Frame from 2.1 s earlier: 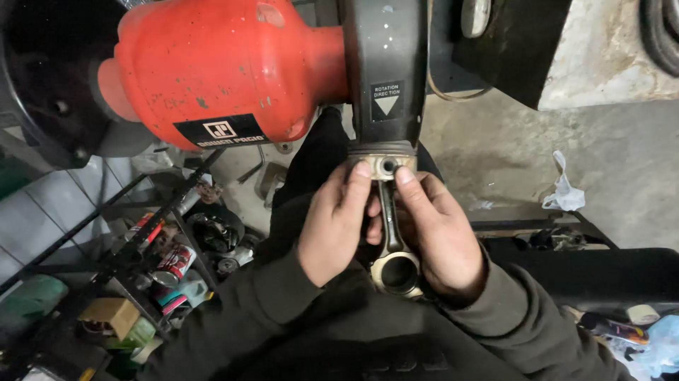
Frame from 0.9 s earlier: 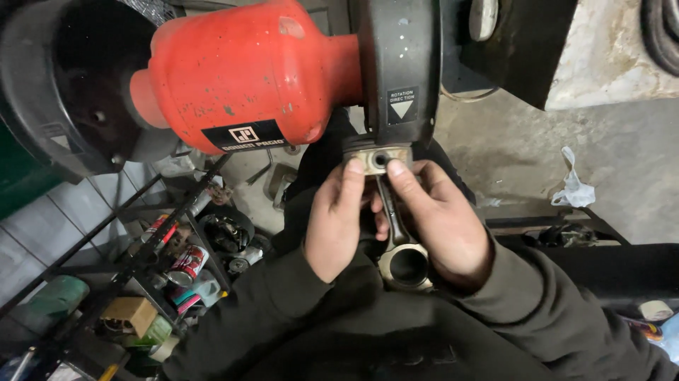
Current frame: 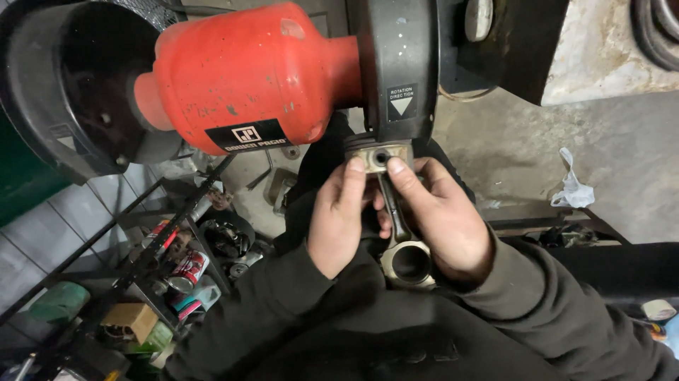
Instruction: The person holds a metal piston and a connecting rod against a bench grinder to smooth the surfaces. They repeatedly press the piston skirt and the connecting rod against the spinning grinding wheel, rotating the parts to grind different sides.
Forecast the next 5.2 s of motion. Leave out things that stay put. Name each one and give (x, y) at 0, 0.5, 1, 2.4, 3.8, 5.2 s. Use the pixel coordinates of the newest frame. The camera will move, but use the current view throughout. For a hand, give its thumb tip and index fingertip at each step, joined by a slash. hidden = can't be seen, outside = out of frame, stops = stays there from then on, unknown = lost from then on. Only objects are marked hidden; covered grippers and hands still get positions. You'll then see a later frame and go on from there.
metal piston with connecting rod: (381, 163) (391, 160) (399, 161) (390, 158) (394, 162) (399, 170)
left hand: (354, 163)/(386, 173) (366, 158)/(397, 169) (376, 158)/(404, 171) (361, 161)/(405, 170) (365, 164)/(398, 182) (380, 180)/(390, 181)
right hand: (398, 162)/(389, 178) (411, 161)/(401, 177) (419, 162)/(407, 175) (407, 160)/(402, 177) (411, 167)/(402, 179) (415, 178)/(405, 160)

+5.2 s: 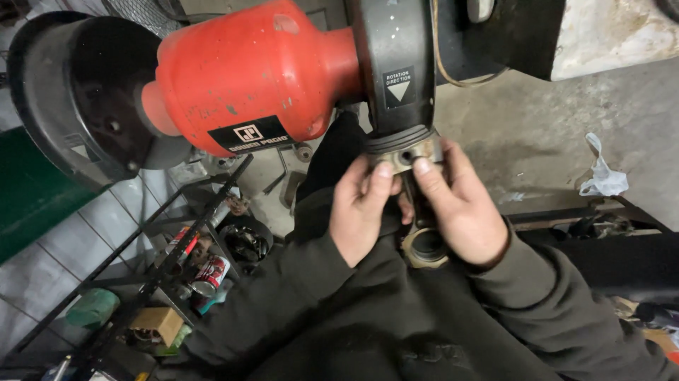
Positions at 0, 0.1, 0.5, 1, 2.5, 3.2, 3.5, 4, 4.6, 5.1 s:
metal piston with connecting rod: (404, 157) (383, 161) (409, 151) (370, 161) (386, 156) (462, 368) outside (508, 373) (457, 204) (435, 176)
left hand: (386, 168)/(397, 169) (365, 174)/(382, 168) (389, 161)/(406, 159) (342, 172)/(374, 169) (360, 167)/(395, 173) outside/(401, 354) outside outside (429, 240)/(425, 201) (415, 189)/(409, 174)
right hand: (421, 162)/(410, 146) (400, 169)/(392, 148) (425, 160)/(418, 152) (376, 176)/(383, 168) (397, 164)/(394, 181) (491, 376)/(463, 269) (529, 376)/(491, 289) (510, 344)/(510, 270) (474, 231)/(466, 192) (463, 181)/(434, 192)

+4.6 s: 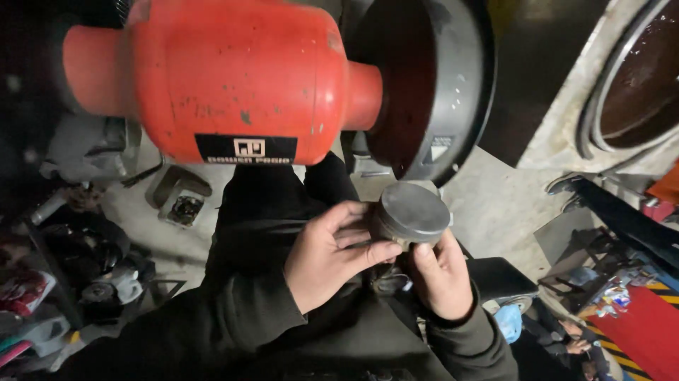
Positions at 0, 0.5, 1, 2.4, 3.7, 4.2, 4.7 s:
metal piston with connecting rod: (410, 219) (393, 193) (379, 185) (385, 186) (382, 188) (367, 184) (339, 187)
left hand: (388, 248)/(384, 213) (379, 201)/(371, 188) (362, 187)/(359, 177) (368, 183)/(368, 179) (365, 184)/(369, 188) (354, 180)/(362, 199) (320, 189)/(334, 203)
right hand: (422, 243)/(412, 211) (415, 200)/(386, 208) (393, 192)/(373, 200) (403, 181)/(383, 200) (396, 184)/(374, 196) (380, 181)/(362, 202) (344, 189)/(331, 205)

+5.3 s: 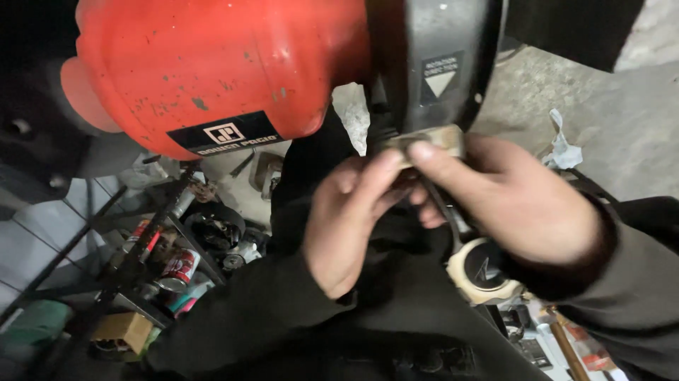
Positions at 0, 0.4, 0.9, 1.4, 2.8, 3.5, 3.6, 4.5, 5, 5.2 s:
metal piston with connecting rod: (417, 149) (419, 159) (417, 228) (355, 239) (347, 130) (377, 121) (389, 125) (414, 132) (406, 194) (439, 206)
left hand: (390, 156)/(411, 170) (392, 172)/(418, 185) (392, 277)/(379, 211) (311, 269)/(307, 204) (311, 155)/(328, 132) (338, 143)/(362, 133) (348, 142)/(373, 131) (377, 156)/(394, 135) (352, 211)/(361, 127) (356, 221)/(372, 120)
right hand: (425, 151)/(406, 175) (428, 163)/(418, 192) (422, 252)/(419, 189) (362, 261)/(364, 195) (328, 164)/(365, 95) (336, 142)/(383, 103) (348, 136)/(397, 103) (362, 130)/(421, 82) (414, 232)/(448, 154) (439, 249)/(468, 173)

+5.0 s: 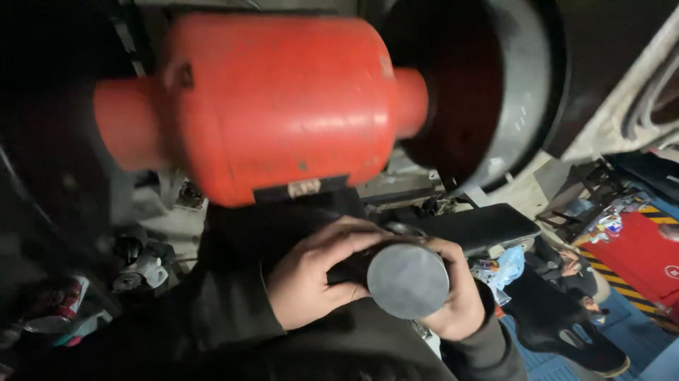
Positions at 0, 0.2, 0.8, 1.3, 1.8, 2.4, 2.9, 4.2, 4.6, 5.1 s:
metal piston with connecting rod: (407, 277) (428, 285) (449, 291) (435, 285) (419, 250) (432, 241) (434, 234) (447, 232) stops
left hand: (372, 293)/(388, 238) (385, 309)/(407, 246) (407, 307)/(452, 265) (430, 343)/(437, 233) (410, 274)/(394, 206) (423, 262)/(418, 216) (423, 262)/(415, 218) (438, 263)/(430, 219) (435, 263)/(427, 220) (436, 266)/(432, 222)
right hand: (405, 298)/(426, 237) (412, 299)/(432, 244) (430, 303)/(459, 257) (441, 323)/(430, 241) (418, 302)/(455, 227) (422, 281)/(456, 211) (449, 269)/(439, 210) (455, 256)/(456, 183) (457, 245)/(455, 189) (463, 246)/(454, 215)

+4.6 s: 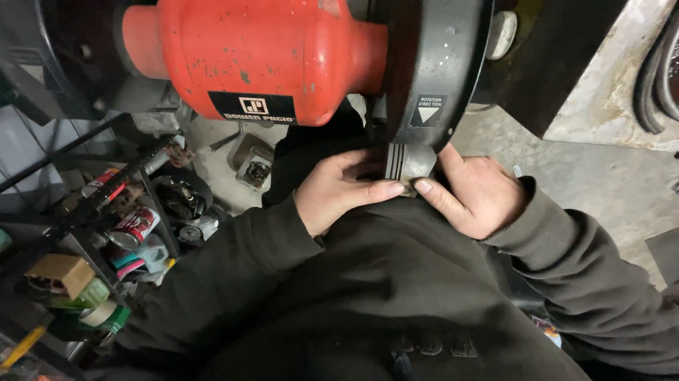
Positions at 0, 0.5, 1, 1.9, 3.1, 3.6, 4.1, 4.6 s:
left hand: (391, 189)/(399, 158) (389, 189)/(400, 157) (387, 188)/(399, 161) (386, 188)/(393, 147) (385, 186)/(395, 165) (383, 188)/(394, 165) (381, 182)/(392, 164) (379, 180)/(386, 152)
right hand: (423, 184)/(434, 134) (424, 179)/(429, 160) (423, 169)/(434, 179) (425, 153)/(436, 203) (408, 200)/(434, 167) (411, 188)/(424, 161) (414, 177)/(406, 166) (415, 174)/(422, 186)

